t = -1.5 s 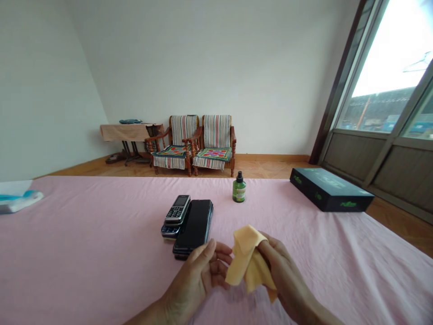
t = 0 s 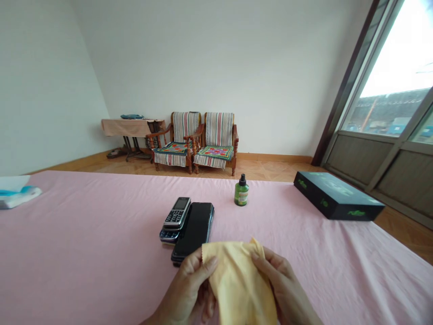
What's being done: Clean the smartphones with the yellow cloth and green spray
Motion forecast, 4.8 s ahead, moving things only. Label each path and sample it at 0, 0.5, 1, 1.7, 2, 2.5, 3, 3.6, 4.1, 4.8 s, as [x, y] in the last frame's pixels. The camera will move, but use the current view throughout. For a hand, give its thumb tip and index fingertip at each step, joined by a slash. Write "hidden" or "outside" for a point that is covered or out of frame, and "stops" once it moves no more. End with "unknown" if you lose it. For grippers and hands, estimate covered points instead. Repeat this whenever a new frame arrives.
yellow cloth: [239, 282] [240, 279] [251, 280] [231, 289] [231, 284] [232, 288] [232, 288] [234, 229] stops
green spray bottle: [241, 192] [241, 192] [241, 192] [241, 192] [241, 192] [249, 210] [272, 250] stops
left hand: [220, 257]/[223, 266] [209, 251]/[212, 268] [233, 281]/[229, 251] [227, 267]/[224, 280] [228, 270]/[229, 281] [225, 266]/[230, 276] [231, 262]/[237, 259] [243, 214]/[247, 212] stops
right hand: [254, 252]/[247, 261] [272, 243]/[252, 252] [256, 255]/[252, 265] [256, 230]/[251, 228] [244, 200]/[251, 183] [246, 211]/[249, 202] [267, 250]/[274, 212] [268, 249]/[273, 215] [266, 248]/[269, 217] [266, 249]/[268, 220]

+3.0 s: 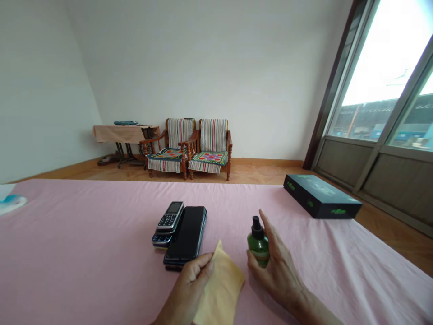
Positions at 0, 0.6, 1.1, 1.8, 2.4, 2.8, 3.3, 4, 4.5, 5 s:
yellow cloth: [221, 286] [224, 230] [224, 228] [225, 229] [226, 230] [226, 231] [226, 230] [228, 231] [228, 235] [229, 236]
green spray bottle: [258, 246] [260, 245] [259, 245] [259, 246] [260, 246] [260, 247] [265, 248] [278, 258] [289, 251] [283, 255]
left hand: [221, 261]/[227, 258] [232, 215]/[236, 213] [231, 216]/[237, 212] [230, 216]/[236, 214] [230, 218]/[235, 215] [231, 218]/[237, 215] [229, 217]/[235, 213] [231, 218]/[236, 215] [230, 220]/[236, 218] [233, 220]/[238, 220]
right hand: [255, 249]/[261, 212] [256, 248]/[260, 215] [255, 247]/[257, 217] [255, 248]/[256, 220] [256, 247]/[256, 220] [255, 247]/[256, 221] [257, 245]/[263, 219] [273, 238]/[274, 212] [289, 228]/[293, 202] [273, 233]/[275, 210]

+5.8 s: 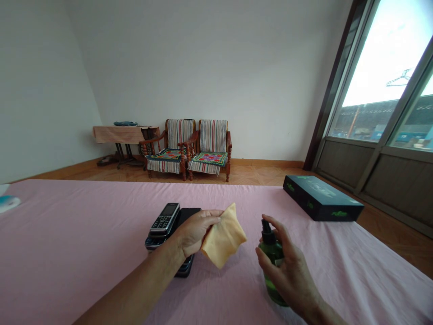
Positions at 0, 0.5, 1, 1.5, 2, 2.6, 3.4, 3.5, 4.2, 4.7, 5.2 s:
yellow cloth: [224, 238] [223, 235] [220, 281] [221, 285] [228, 278] [235, 269] [242, 286] [240, 281] [254, 275] [253, 278] [252, 279]
green spray bottle: [274, 265] [269, 267] [259, 209] [240, 199] stops
black smartphone: [184, 227] [184, 227] [184, 227] [184, 227] [184, 227] [184, 227] [184, 227] [184, 227] [184, 227] [182, 238] [188, 245]
left hand: [227, 224]/[232, 220] [226, 221]/[230, 218] [230, 255]/[239, 258] [226, 268]/[235, 269] unknown
right hand: [262, 248]/[263, 221] [259, 255]/[261, 227] [253, 199]/[259, 189] [235, 197]/[242, 185] [255, 239]/[237, 241] [253, 258]/[250, 237] [255, 249]/[230, 256] [251, 255]/[226, 262] [251, 261]/[245, 268] [249, 262]/[244, 277] [248, 264]/[242, 274]

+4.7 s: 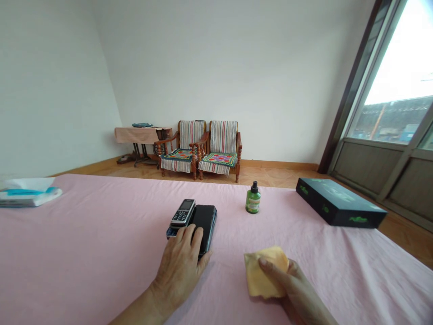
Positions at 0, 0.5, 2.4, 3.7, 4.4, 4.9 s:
yellow cloth: [266, 272] [265, 272] [284, 250] [258, 236] [257, 234] [255, 239]
black smartphone: [200, 229] [207, 235] [238, 279] [238, 272] stops
left hand: [206, 248]/[202, 231] [207, 253]/[211, 240] [235, 324]/[231, 301] [234, 316]/[236, 293] [229, 316]/[234, 292] [230, 315]/[234, 291]
right hand: [262, 257]/[257, 270] [261, 258]/[255, 268] [284, 244]/[278, 246] [258, 233]/[250, 230] [254, 232]/[249, 233] [252, 237]/[246, 235]

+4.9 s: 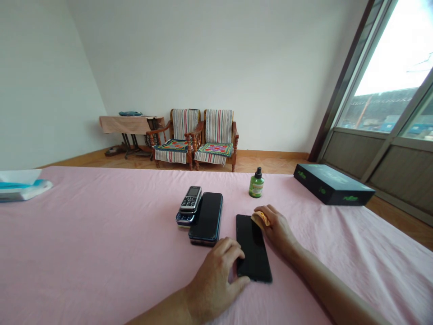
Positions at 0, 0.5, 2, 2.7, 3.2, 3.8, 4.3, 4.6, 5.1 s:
yellow cloth: [261, 219] [260, 223] [258, 250] [246, 228] [253, 264] [261, 226] [257, 237] [261, 265] [266, 221]
left hand: [245, 283]/[248, 263] [245, 284]/[249, 265] [244, 282]/[243, 267] [243, 286]/[244, 268] [242, 280]/[239, 262] [249, 293]/[245, 258] [243, 285]/[246, 257] stops
right hand: [259, 218]/[253, 216] [260, 225]/[253, 224] [257, 246]/[248, 250] [250, 228]/[237, 228] [248, 263]/[239, 265] [260, 228]/[251, 227] [258, 237]/[244, 234] [259, 268]/[248, 272] [263, 222]/[254, 219]

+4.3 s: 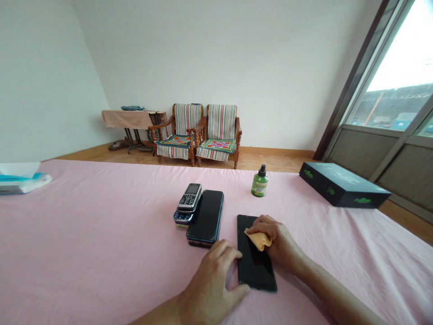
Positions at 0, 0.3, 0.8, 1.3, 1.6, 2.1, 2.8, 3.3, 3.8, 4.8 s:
yellow cloth: [259, 239] [264, 271] [270, 222] [269, 234] [275, 252] [268, 269] [283, 284] [259, 291] [280, 279] [237, 224]
left hand: [243, 292]/[247, 262] [243, 291]/[245, 264] [244, 293]/[248, 263] [245, 292]/[248, 263] [246, 291]/[249, 263] [245, 292]/[250, 263] [243, 291]/[251, 260] [239, 291]/[252, 271] [241, 292]/[252, 260] [251, 305]/[249, 270]
right hand: [260, 239]/[245, 236] [262, 274]/[249, 279] [267, 223]/[257, 220] [268, 236]/[260, 235] [271, 254]/[264, 257] [265, 278]/[252, 281] [284, 286]/[269, 298] [259, 291]/[239, 306] [286, 284]/[276, 295] [244, 223]/[228, 223]

